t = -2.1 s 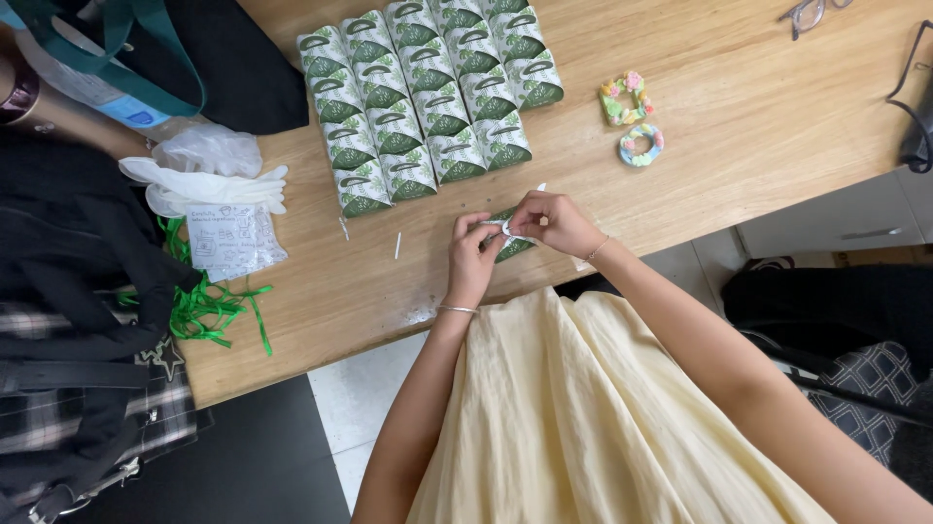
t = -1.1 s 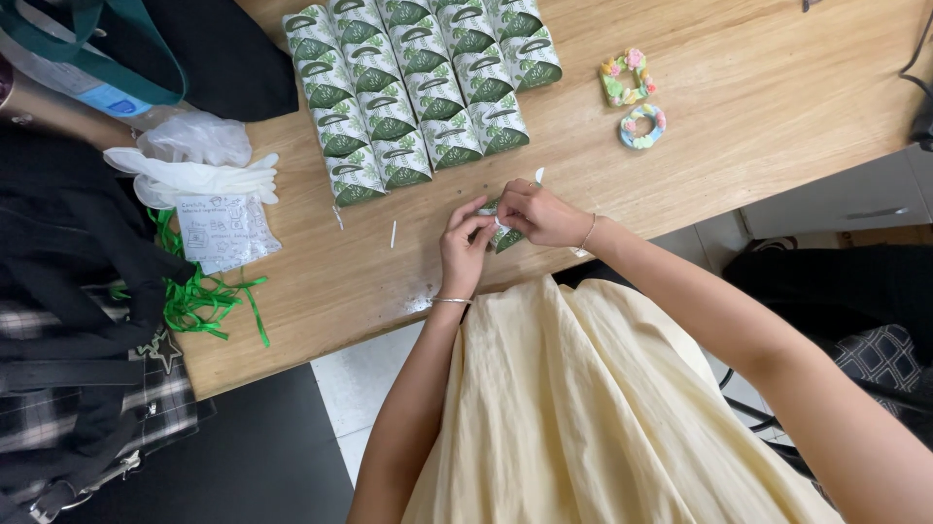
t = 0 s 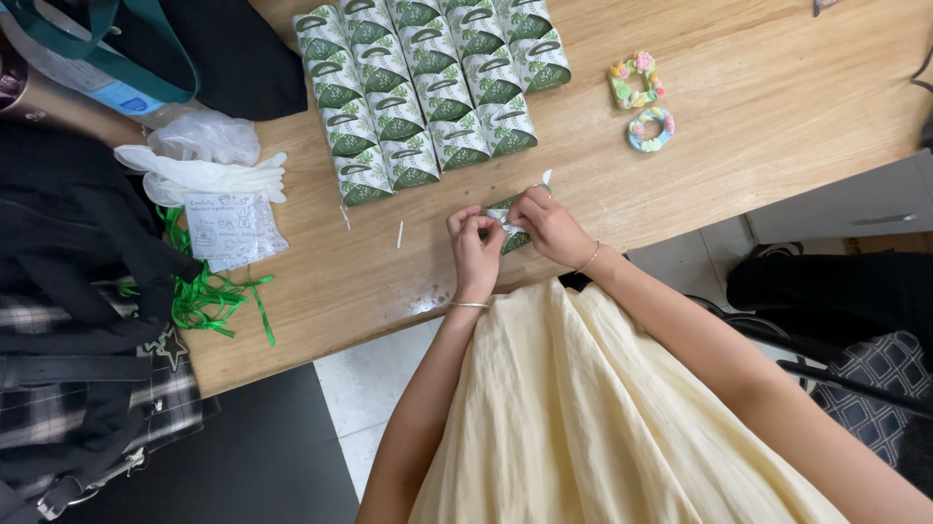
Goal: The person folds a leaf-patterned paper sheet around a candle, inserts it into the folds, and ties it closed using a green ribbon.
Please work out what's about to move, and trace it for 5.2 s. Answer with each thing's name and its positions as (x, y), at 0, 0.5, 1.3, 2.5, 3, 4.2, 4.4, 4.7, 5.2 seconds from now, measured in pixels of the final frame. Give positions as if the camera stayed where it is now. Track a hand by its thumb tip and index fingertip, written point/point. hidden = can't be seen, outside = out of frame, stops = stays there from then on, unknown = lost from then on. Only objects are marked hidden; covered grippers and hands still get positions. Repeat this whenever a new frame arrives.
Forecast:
green and white leaf-patterned paper box: (509, 226) (510, 225) (516, 224) (522, 217) (520, 208) (542, 227) (555, 209) (590, 199) (579, 197)
left hand: (500, 225)/(492, 224) (502, 224)/(496, 224) (504, 226)/(498, 227) (513, 223)/(503, 227) (460, 177)/(491, 159) (562, 206)/(512, 149) (586, 224)/(516, 139) (595, 231)/(530, 141) (635, 256)/(537, 158)
right hand: (521, 223)/(518, 219) (518, 223)/(515, 220) (525, 221)/(526, 215) (525, 219)/(527, 209) (536, 183)/(536, 180) (580, 219)/(595, 216) (609, 173)/(628, 190) (665, 160)/(689, 175) (672, 188)/(693, 201)

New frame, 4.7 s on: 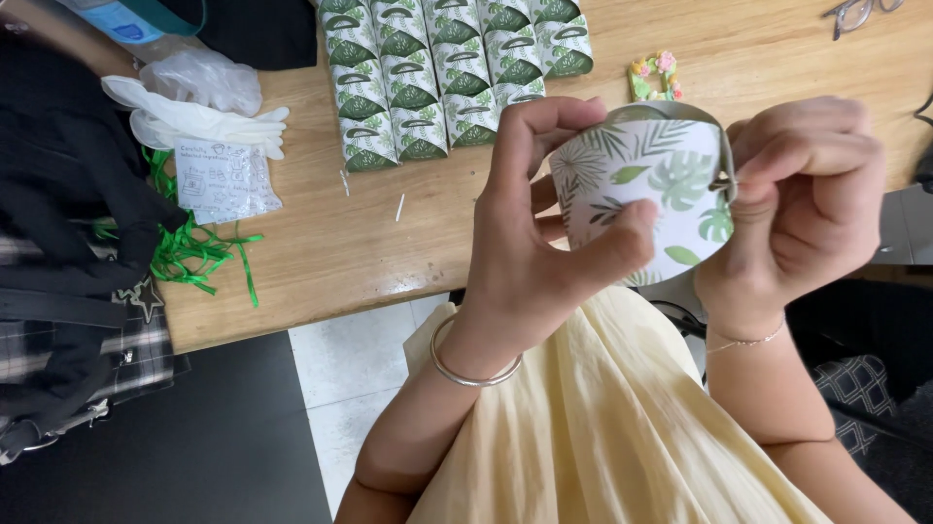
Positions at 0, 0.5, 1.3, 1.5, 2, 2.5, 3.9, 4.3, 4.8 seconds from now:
green and white leaf-patterned paper box: (643, 189) (627, 185) (606, 179) (604, 175) (591, 138) (580, 142) (587, 167) (583, 198) (580, 111)
left hand: (653, 222)/(590, 121) (692, 252)/(600, 139) (654, 236)/(575, 139) (650, 234)/(575, 137) (602, 185)/(583, 173) (594, 190)/(567, 183) (547, 200)/(533, 127) (563, 250)/(529, 171) (437, 304)/(425, 283)
right hand: (726, 158)/(745, 176) (730, 187)/(749, 203) (689, 184)/(710, 180) (665, 197)/(687, 190) (619, 169)/(623, 170) (624, 178)/(615, 173) (631, 201)/(607, 122) (610, 226)/(595, 162) (601, 133)/(591, 78)

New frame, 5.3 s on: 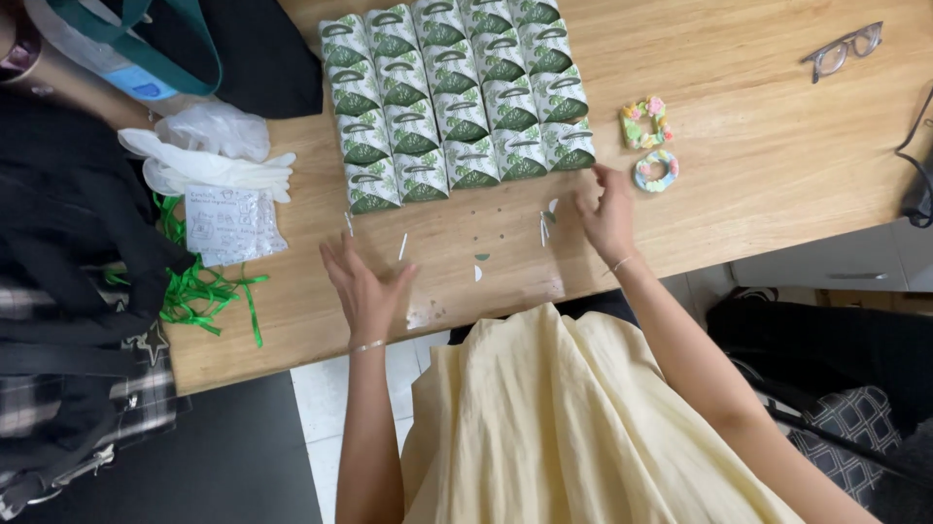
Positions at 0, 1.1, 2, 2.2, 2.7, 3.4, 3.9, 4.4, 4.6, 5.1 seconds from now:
bunch of small paper scraps: (480, 259) (482, 259) (484, 261) (485, 258) (485, 255) (486, 260) (491, 258) (498, 258) stops
left hand: (413, 267)/(344, 232) (481, 276)/(460, 245) (417, 281)/(411, 279) (415, 282)/(410, 279) (437, 273)/(418, 261) (483, 281)/(477, 273) (477, 283)/(481, 277) (491, 282)/(483, 280) (491, 284)/(481, 283) (484, 276)/(479, 269)
right hand: (578, 195)/(599, 160) (486, 281)/(494, 246) (483, 282)/(475, 273) (491, 278)/(478, 263) (494, 281)/(503, 240) (497, 268)/(488, 256) (498, 264)/(499, 251) (508, 258)/(509, 253) (514, 249)/(516, 242) (503, 260)/(507, 252)

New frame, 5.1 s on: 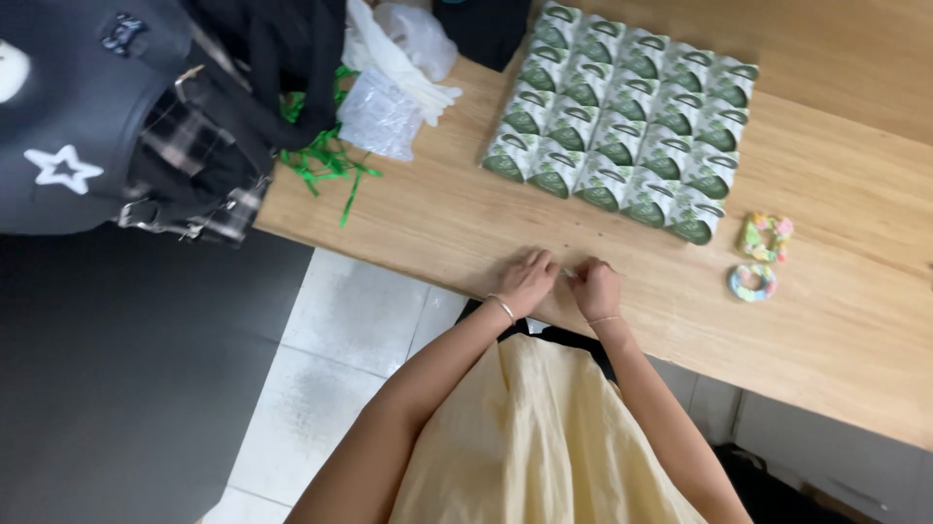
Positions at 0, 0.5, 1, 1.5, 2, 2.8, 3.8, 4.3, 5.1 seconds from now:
green and white leaf-patterned paper box: (695, 218) (695, 218) (695, 218) (695, 218) (695, 218) (725, 227) (638, 253) (632, 262) (646, 253)
green ribbon: (351, 196) (351, 196) (351, 196) (343, 165) (468, 256) (715, 358) (669, 313) (625, 270) (643, 257)
bunch of small paper scraps: (571, 272) (554, 250) (431, 189) (423, 190) stops
left hand: (549, 280)/(548, 271) (519, 255)/(518, 248) (414, 176)/(408, 179) (355, 174)/(344, 174) (524, 293)/(544, 284) (713, 240)/(735, 208) (627, 265)/(613, 255) (606, 251)/(606, 253) (612, 252)/(612, 233)
right hand: (571, 276)/(580, 271) (554, 253)/(556, 248) (439, 187)/(437, 183) (446, 186)/(443, 179) (512, 310)/(527, 225) (733, 359)/(719, 364) (654, 257)/(655, 265) (616, 261)/(621, 262) (613, 242)/(620, 242)

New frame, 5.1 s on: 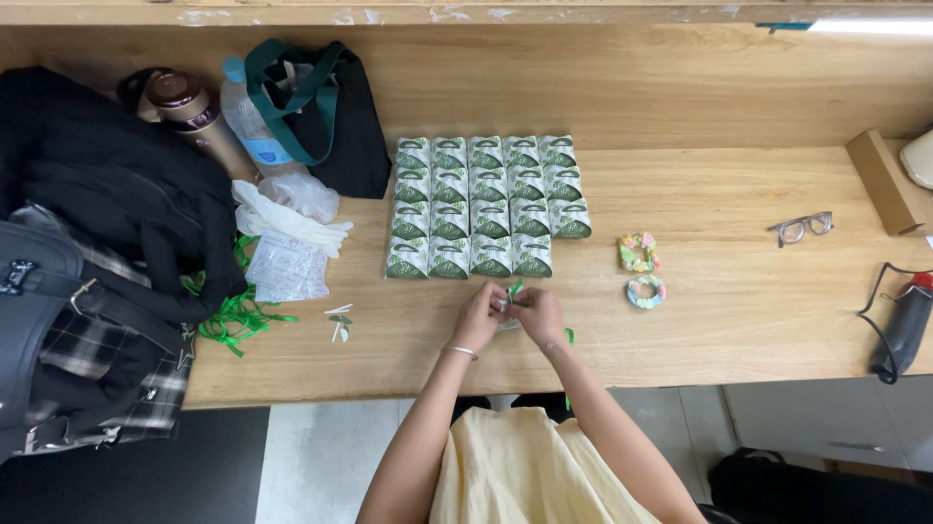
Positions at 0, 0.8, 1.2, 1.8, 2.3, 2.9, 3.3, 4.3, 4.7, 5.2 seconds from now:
green and white leaf-patterned paper box: (509, 306) (505, 292) (530, 286) (537, 281) stops
green ribbon: (536, 309) (563, 353) (543, 296) (533, 286) (538, 284) (539, 272) (528, 274) (506, 279) stops
left hand: (509, 314)/(501, 299) (501, 299)/(497, 296) (473, 290)/(465, 292) (458, 252)/(463, 255) (511, 270)/(518, 255) (539, 270)/(541, 258) (528, 268)/(523, 256) (517, 280)/(502, 272) (512, 272)/(502, 265) (511, 272)/(504, 268)
right hand: (506, 306)/(513, 303) (510, 308)/(509, 298) (551, 302)/(548, 297) (584, 291)/(574, 287) (578, 276)/(568, 268) (553, 258)/(552, 258) (539, 264)/(536, 264) (523, 285)/(516, 272) (523, 284)/(521, 274) (516, 295)/(516, 279)

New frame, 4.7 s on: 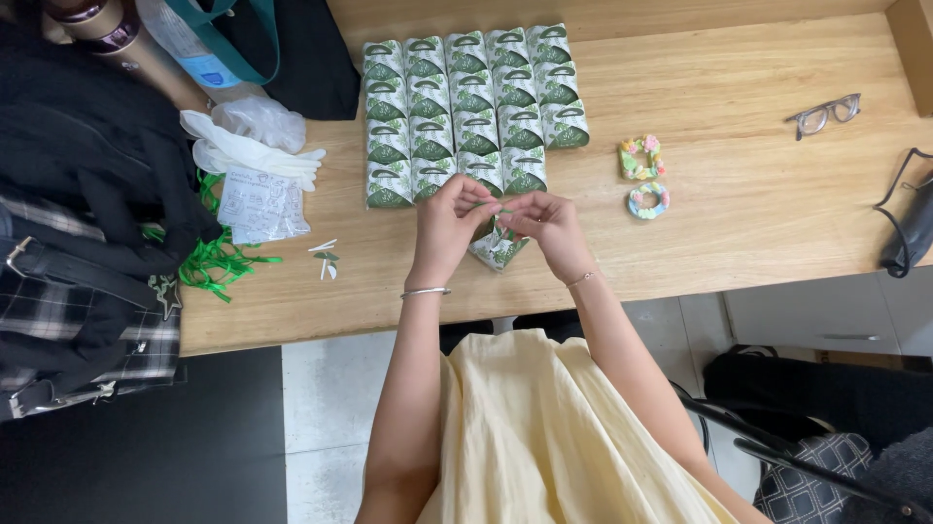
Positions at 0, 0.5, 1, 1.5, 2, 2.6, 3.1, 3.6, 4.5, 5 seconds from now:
green and white leaf-patterned paper box: (499, 245) (499, 245) (499, 245) (499, 245) (499, 245) (498, 247) (518, 262) (505, 257) stops
green ribbon: (496, 213) (496, 211) (495, 210) (497, 237) (496, 240) (498, 238) (511, 255) (511, 246) (503, 228) (503, 237)
left hand: (496, 205)/(485, 197) (496, 204)/(489, 200) (470, 204)/(462, 201) (419, 222)/(413, 219) (404, 231)/(399, 233) (497, 242)/(488, 234) (483, 264)/(485, 264) (486, 233)/(494, 245) (505, 235)/(493, 229) (503, 246)/(499, 229)
right hand: (509, 217)/(507, 206) (503, 230)/(502, 211) (536, 202)/(533, 203) (569, 217)/(568, 223) (584, 217)/(584, 222) (507, 249)/(516, 241) (534, 248)/(534, 245) (536, 245)/(536, 249) (514, 235)/(510, 226) (509, 247)/(505, 243)

